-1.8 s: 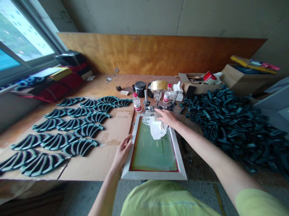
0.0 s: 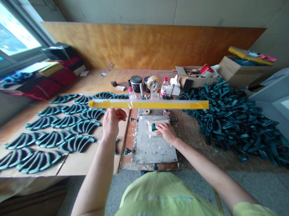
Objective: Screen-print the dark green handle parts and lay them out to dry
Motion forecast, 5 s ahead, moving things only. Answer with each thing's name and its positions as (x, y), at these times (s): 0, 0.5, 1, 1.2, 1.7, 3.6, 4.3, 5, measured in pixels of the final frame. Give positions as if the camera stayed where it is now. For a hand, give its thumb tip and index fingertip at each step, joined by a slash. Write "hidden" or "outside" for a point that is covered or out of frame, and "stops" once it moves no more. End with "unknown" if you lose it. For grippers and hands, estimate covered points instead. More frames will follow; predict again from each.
aluminium screen-printing frame with green mesh: (149, 105) (151, 138) (151, 137) (151, 137) (151, 132) (147, 99) (152, 130) (151, 137)
small wooden squeegee: (155, 97) (155, 112) (159, 124) (156, 128) (156, 104) (156, 104) (156, 104) (160, 128)
dark green curved handle part: (158, 127) hidden hidden hidden hidden (111, 152) (110, 150) (108, 149)
left hand: (111, 101)/(122, 107) (132, 141)/(129, 135) (132, 141)/(131, 137) (131, 141)/(130, 137) (113, 125)/(126, 126) (112, 128)/(115, 133) (118, 125)/(125, 126) (132, 141)/(131, 137)
right hand: (161, 130)/(157, 128) (156, 114)/(154, 110) (161, 126)/(159, 129) (161, 128)/(156, 130) (165, 105)/(165, 98) (173, 125)/(173, 125) (172, 117)/(169, 114) (164, 128)/(159, 131)

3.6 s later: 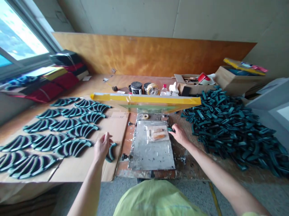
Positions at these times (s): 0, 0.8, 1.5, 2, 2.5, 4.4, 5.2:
aluminium screen-printing frame with green mesh: (145, 104) (149, 135) (149, 143) (149, 143) (151, 105) (147, 135) (148, 143)
small wooden squeegee: (155, 110) (155, 110) (157, 134) (155, 120) hidden (156, 109) (159, 129)
dark green curved handle part: (172, 129) hidden hidden hidden (98, 157) stops
left hand: (110, 132)/(113, 137) (115, 129)/(123, 131) (129, 146)/(128, 142) (127, 145)/(127, 140) (112, 107)/(122, 110) (114, 126)/(123, 129) (129, 144)/(127, 140)
right hand: (171, 131)/(171, 131) (170, 123)/(167, 119) (161, 133)/(157, 136) (155, 124)/(151, 119) (165, 124)/(166, 121) (169, 126)/(164, 123) (161, 132)/(159, 135)

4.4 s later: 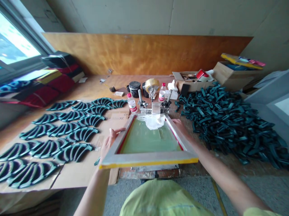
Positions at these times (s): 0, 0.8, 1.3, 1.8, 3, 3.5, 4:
aluminium screen-printing frame with green mesh: (149, 137) (150, 144) (150, 145) (148, 108) (146, 104) (146, 104) (150, 143)
small wooden squeegee: (156, 109) (160, 129) (156, 122) hidden hidden hidden (152, 109)
dark green curved handle part: hidden hidden hidden (158, 132) hidden hidden (94, 170)
dark green curved handle part: hidden hidden hidden hidden (188, 127) (157, 132) hidden
left hand: (115, 130)/(124, 131) (131, 146)/(128, 141) (130, 145)/(127, 140) (114, 110)/(123, 112) unknown
right hand: (170, 125)/(165, 123) (162, 132)/(160, 135) (155, 125)/(151, 122) (165, 125)/(165, 119) (186, 125)/(186, 125) (156, 134)/(159, 127) (170, 117)/(168, 113)

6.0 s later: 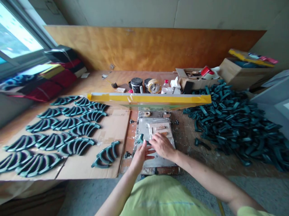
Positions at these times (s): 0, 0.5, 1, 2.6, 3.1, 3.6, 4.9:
aluminium screen-printing frame with green mesh: (149, 101) (149, 101) (149, 101) (149, 101) (149, 101) (153, 133) (152, 142)
small wooden squeegee: (155, 105) (155, 105) (155, 105) (155, 105) (155, 105) (155, 105) (154, 113)
dark green curved handle part: (114, 149) (114, 149) (113, 151) (124, 108) (121, 106) (124, 108) (124, 108)
dark green curved handle part: (109, 152) (109, 152) (109, 154) (120, 108) (117, 107) (120, 109) (120, 109)
dark green curved handle part: (104, 157) (104, 157) (102, 160) (115, 108) (112, 108) (116, 109) (116, 109)
dark green curved handle part: (99, 163) (99, 163) (95, 167) (109, 108) (107, 108) (111, 110) (111, 110)
dark green curved handle part: (144, 141) (92, 176) (94, 171) (108, 111) (105, 110) (107, 111) (107, 111)
dark green curved handle part: (202, 144) (199, 142) hidden hidden (156, 129) hidden hidden
left hand: (144, 137)/(149, 141) (93, 173)/(103, 172) (97, 167)/(95, 173) (124, 112)/(119, 111) (124, 108)/(123, 107) (117, 121)/(126, 124) (129, 140)/(129, 134)
right hand: (153, 140)/(152, 139) (199, 143)/(197, 139) unknown

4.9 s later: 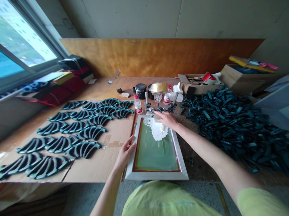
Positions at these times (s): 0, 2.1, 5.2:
aluminium screen-printing frame with green mesh: (157, 146) hidden (162, 105)
small wooden squeegee: (158, 117) (159, 111) (159, 111)

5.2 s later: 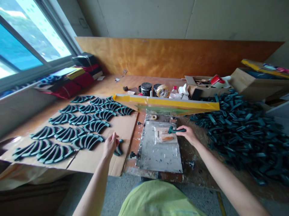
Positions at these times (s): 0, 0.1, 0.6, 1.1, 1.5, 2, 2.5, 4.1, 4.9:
aluminium screen-printing frame with green mesh: (166, 106) (166, 106) (160, 139) (158, 145) (157, 145) (157, 147) (159, 106) (156, 141) (157, 145)
small wooden squeegee: (163, 111) (163, 111) (163, 111) (163, 125) (163, 130) (164, 114) hidden (163, 111) (168, 131)
dark green curved handle part: (177, 130) (166, 133) hidden hidden hidden hidden (165, 134) (109, 150) (109, 150)
left hand: (117, 132)/(120, 137) (123, 118)/(127, 120) (129, 128)/(135, 129) (138, 144)/(137, 139) (137, 144)/(137, 140) (133, 138)/(135, 135) (129, 111)/(134, 112) (128, 128)/(134, 130) (138, 143)/(137, 139)
right hand: (178, 133)/(177, 129) (168, 135)/(165, 133) (182, 126)/(184, 123) (165, 128)/(164, 128) (167, 132)/(164, 133) (166, 115)/(163, 105) (167, 137)/(167, 133) (177, 129)/(174, 125) (169, 134)/(166, 137)

